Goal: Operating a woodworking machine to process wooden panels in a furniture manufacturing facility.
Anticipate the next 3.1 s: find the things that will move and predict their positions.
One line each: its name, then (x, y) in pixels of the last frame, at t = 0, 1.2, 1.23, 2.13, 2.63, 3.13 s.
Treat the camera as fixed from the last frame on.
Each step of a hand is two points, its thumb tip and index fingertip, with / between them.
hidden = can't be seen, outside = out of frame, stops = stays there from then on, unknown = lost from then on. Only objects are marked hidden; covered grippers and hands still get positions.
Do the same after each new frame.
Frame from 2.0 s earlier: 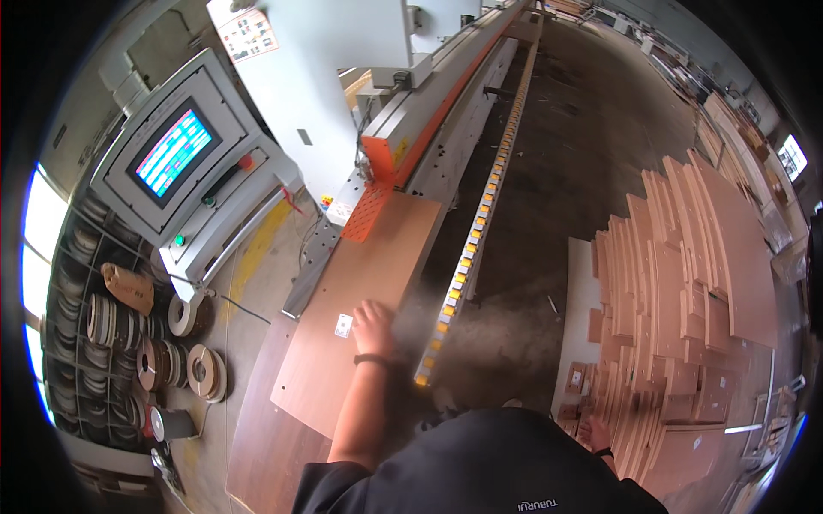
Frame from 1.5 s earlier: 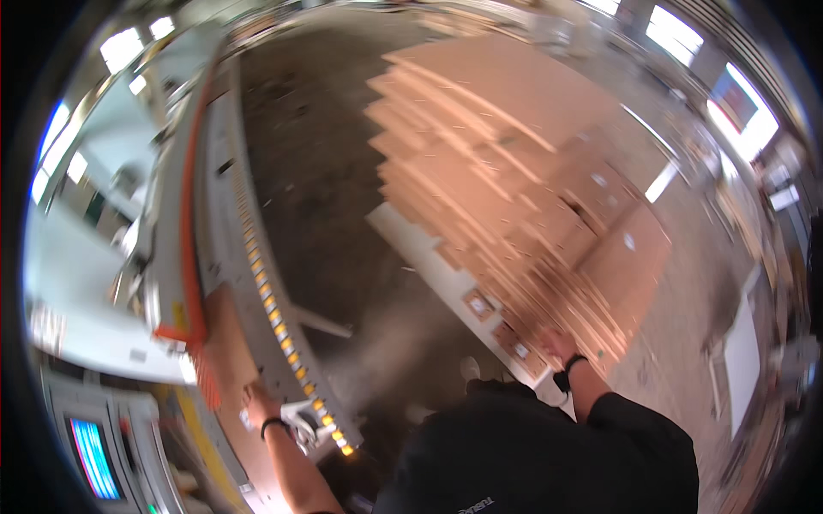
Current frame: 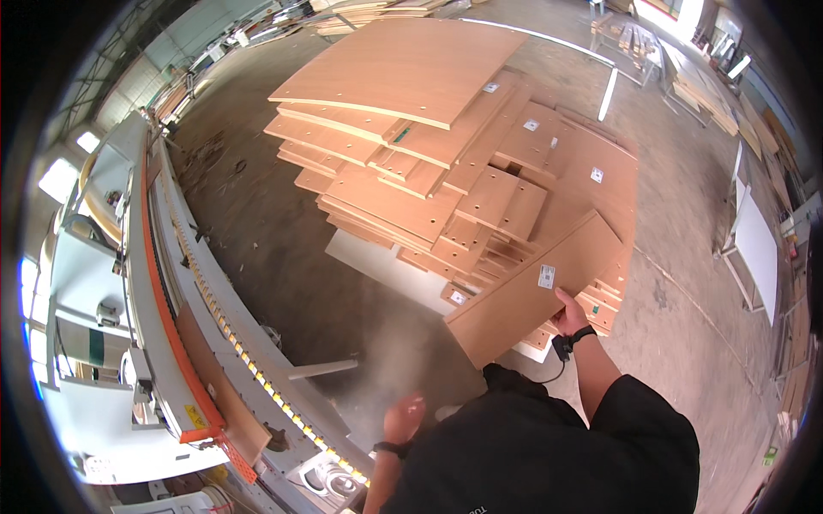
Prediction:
narrow grooved wooden panel with label: (534, 289) (344, 454) (343, 463) (303, 505) (303, 497) (291, 486)
left hand: (420, 403)/(417, 393) (409, 512)/(400, 502) outside/(401, 507) (344, 512)/(330, 513) (321, 498)/(310, 496) (308, 485)/(295, 483)
right hand: (559, 288)/(552, 286) (379, 417)/(376, 409) (383, 415)/(380, 407) (444, 355)/(444, 354) (484, 348)/(488, 346) (464, 358)/(467, 356)

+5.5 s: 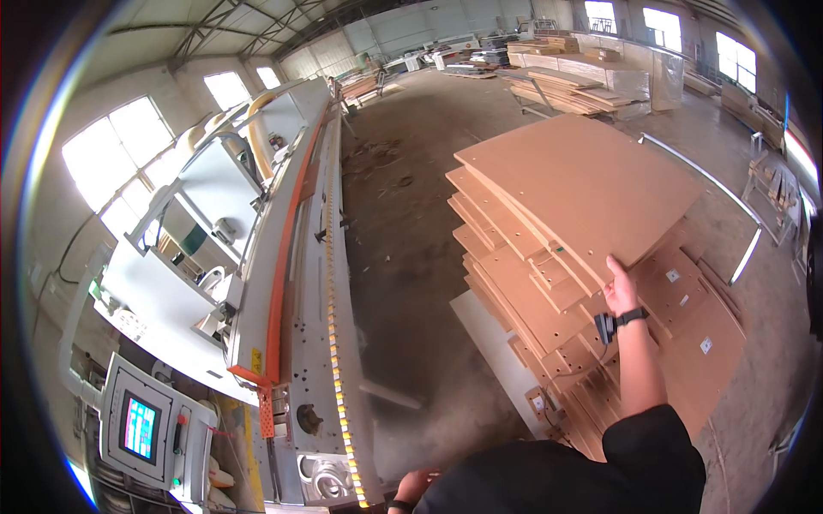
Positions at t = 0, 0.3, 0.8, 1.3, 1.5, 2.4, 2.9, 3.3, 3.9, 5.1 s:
large square wooden panel: (579, 186) (593, 235) (598, 261) (597, 259) (599, 256) (423, 424) (400, 478) (383, 477) (369, 474) (349, 225)
left hand: (433, 473)/(437, 466) (455, 414)/(457, 403) (422, 272)/(423, 267) (490, 302)/(496, 294) (503, 307)/(507, 297) outside/(395, 513) outside outside outside (437, 495)/(442, 492)
right hand: (607, 255)/(610, 252) (653, 347)/(648, 337) (711, 381)/(705, 371) (719, 370)/(711, 363) (722, 365)/(713, 362) (633, 409)/(626, 405) (577, 450)/(574, 451) (528, 498)/(536, 491) (502, 507)/(515, 497) (530, 340)/(528, 345)

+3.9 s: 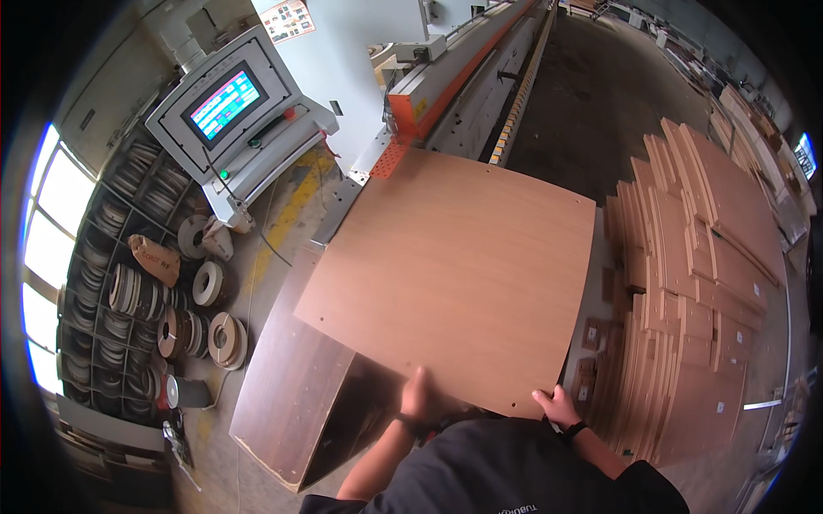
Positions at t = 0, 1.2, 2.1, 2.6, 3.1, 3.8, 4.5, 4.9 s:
large square wooden panel: (453, 276) (548, 43) stops
plain rectangular wooden panel: (736, 199) (736, 199) (719, 211) (713, 222) (713, 220) (722, 220) (685, 233) (617, 226)
left hand: (426, 368)/(436, 371) (483, 341)/(485, 343) (494, 325)/(493, 325) (518, 314)/(514, 317) (495, 321)/(492, 323) (598, 260)/(598, 264) (613, 225)/(615, 231) (505, 271)/(504, 267)
right hand: (535, 390)/(544, 390) (659, 263)/(652, 267) (708, 230)/(699, 232) (702, 254)/(695, 253) (695, 223)/(687, 223) (703, 258)/(694, 259) (719, 304)/(708, 301) (693, 302)/(684, 289)

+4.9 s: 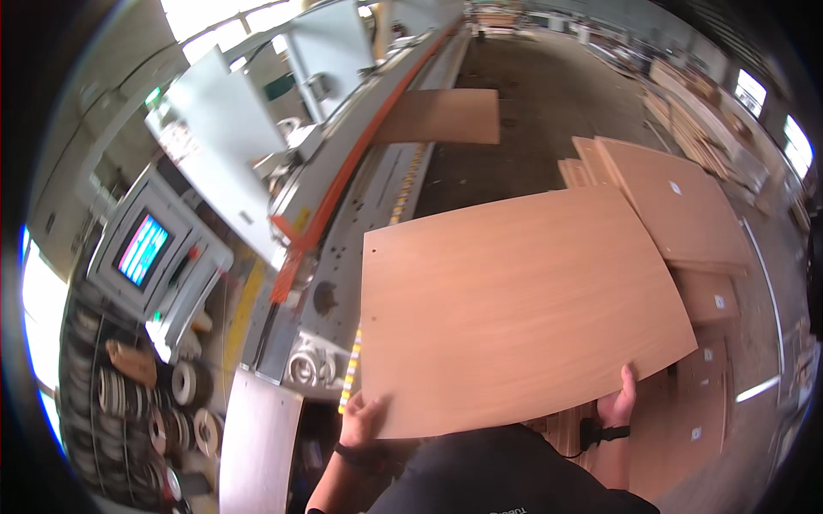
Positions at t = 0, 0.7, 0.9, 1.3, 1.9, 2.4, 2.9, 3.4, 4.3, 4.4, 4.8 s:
plain rectangular wooden panel: (514, 308) (262, 397) (252, 403) (242, 387) (267, 350) (476, 174) stops
wide grooved wooden panel with label: (675, 199) (675, 199) (675, 199) (675, 199) (675, 199) (675, 199) (672, 206) (671, 205) (647, 238) stops
left hand: (381, 394)/(386, 384) (336, 501)/(342, 496) (341, 506)/(347, 503) (344, 497)/(354, 497) (355, 448)/(366, 449) (366, 426)/(370, 432) (393, 434)/(393, 436) (391, 431)/(391, 434) (387, 433)/(385, 434) unknown
right hand: (629, 364)/(617, 348) (438, 353)/(435, 349) (414, 365)/(412, 363) (403, 379)/(411, 365) (413, 320)/(414, 315) (479, 304)/(474, 309) (648, 255)/(643, 264) (656, 257)/(654, 262) (641, 299)/(635, 304) (672, 302)/(666, 310) (621, 310)/(612, 315)

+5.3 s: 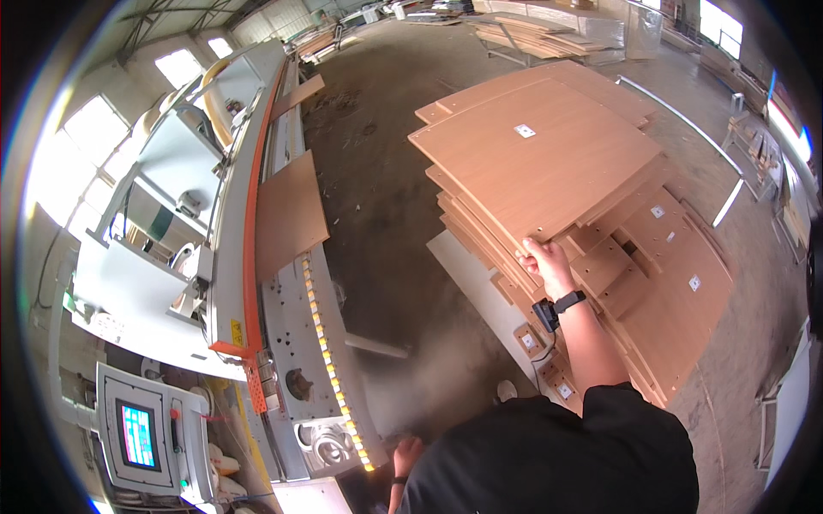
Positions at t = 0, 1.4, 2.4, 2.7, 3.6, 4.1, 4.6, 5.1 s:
wide grooved wooden panel with label: (536, 154) (502, 198) (504, 197) (503, 196) (491, 232) (395, 326) (345, 441) (326, 463)
left hand: (417, 436)/(417, 437) (448, 382)/(451, 379) (461, 374)/(463, 371) (461, 371)/(463, 369) (418, 342)/(426, 338) (365, 459)/(380, 454) outside outside/(426, 511)
right hand: (526, 237)/(523, 245) (500, 321)/(497, 319) (497, 324)/(498, 320) (495, 323)/(495, 318) (596, 267)/(578, 263) (523, 318)/(506, 312) (415, 380)/(409, 377) (398, 436)/(399, 422)

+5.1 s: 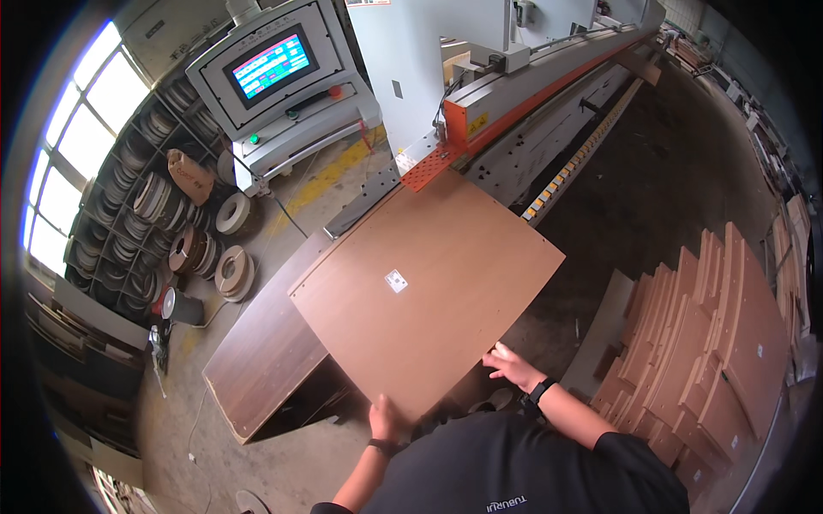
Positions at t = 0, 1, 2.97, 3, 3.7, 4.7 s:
wide grooved wooden panel with label: (424, 289) (603, 153) stops
wide grooved wooden panel with label: (754, 334) (754, 334) (644, 348) (641, 349) (539, 308) (425, 287)
left hand: (380, 392)/(388, 395) (433, 332)/(439, 345) (580, 337)/(582, 344) (571, 333)/(573, 341) (420, 359)/(426, 357) (381, 383)/(389, 389)
right hand: (487, 351)/(488, 339) (581, 327)/(576, 326) (656, 456)/(648, 444) (660, 462)/(656, 446) (621, 401)/(614, 382) (485, 359)/(492, 341)

